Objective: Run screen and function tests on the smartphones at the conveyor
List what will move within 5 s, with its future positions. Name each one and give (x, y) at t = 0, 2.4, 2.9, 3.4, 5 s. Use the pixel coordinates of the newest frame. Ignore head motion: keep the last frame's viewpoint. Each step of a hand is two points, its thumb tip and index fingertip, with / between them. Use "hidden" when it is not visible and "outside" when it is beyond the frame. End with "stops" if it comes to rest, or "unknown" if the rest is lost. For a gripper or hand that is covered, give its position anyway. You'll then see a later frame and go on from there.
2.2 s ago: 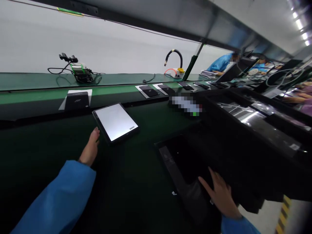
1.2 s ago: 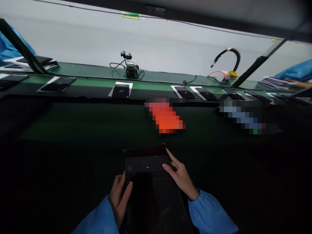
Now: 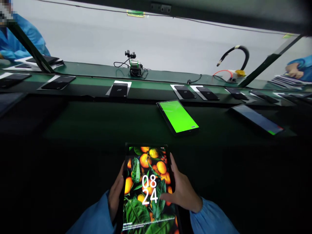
black tablet: (149, 189) (146, 196) (145, 195) (145, 194) hidden

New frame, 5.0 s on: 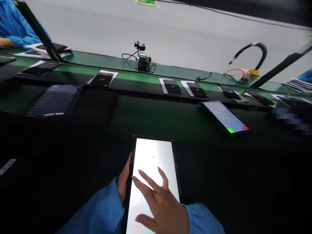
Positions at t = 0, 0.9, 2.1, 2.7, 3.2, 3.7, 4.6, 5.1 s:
clear protective film: hidden hidden hidden (155, 190) (156, 189) (189, 151) (209, 181) (181, 185)
right hand: (135, 222)/(136, 181) (144, 215)/(145, 181) (170, 187)/(167, 172) outside outside (220, 159)/(218, 163) outside unknown

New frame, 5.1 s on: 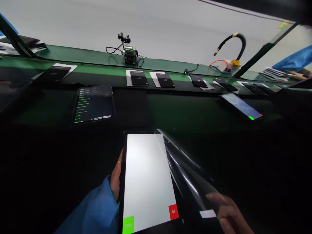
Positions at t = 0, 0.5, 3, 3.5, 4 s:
black tablet: (148, 181) (146, 180) hidden hidden (211, 103)
clear protective film: (173, 173) (148, 181) hidden hidden hidden

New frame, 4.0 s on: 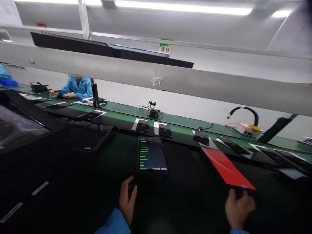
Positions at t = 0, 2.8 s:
black tablet: (227, 168) (232, 172)
black tablet: (152, 154) outside
left hand: (136, 185)/(134, 177) (126, 185)/(132, 189)

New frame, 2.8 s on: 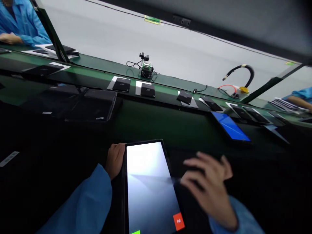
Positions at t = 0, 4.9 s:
black tablet: (150, 186) (201, 114)
black tablet: (94, 106) (193, 179)

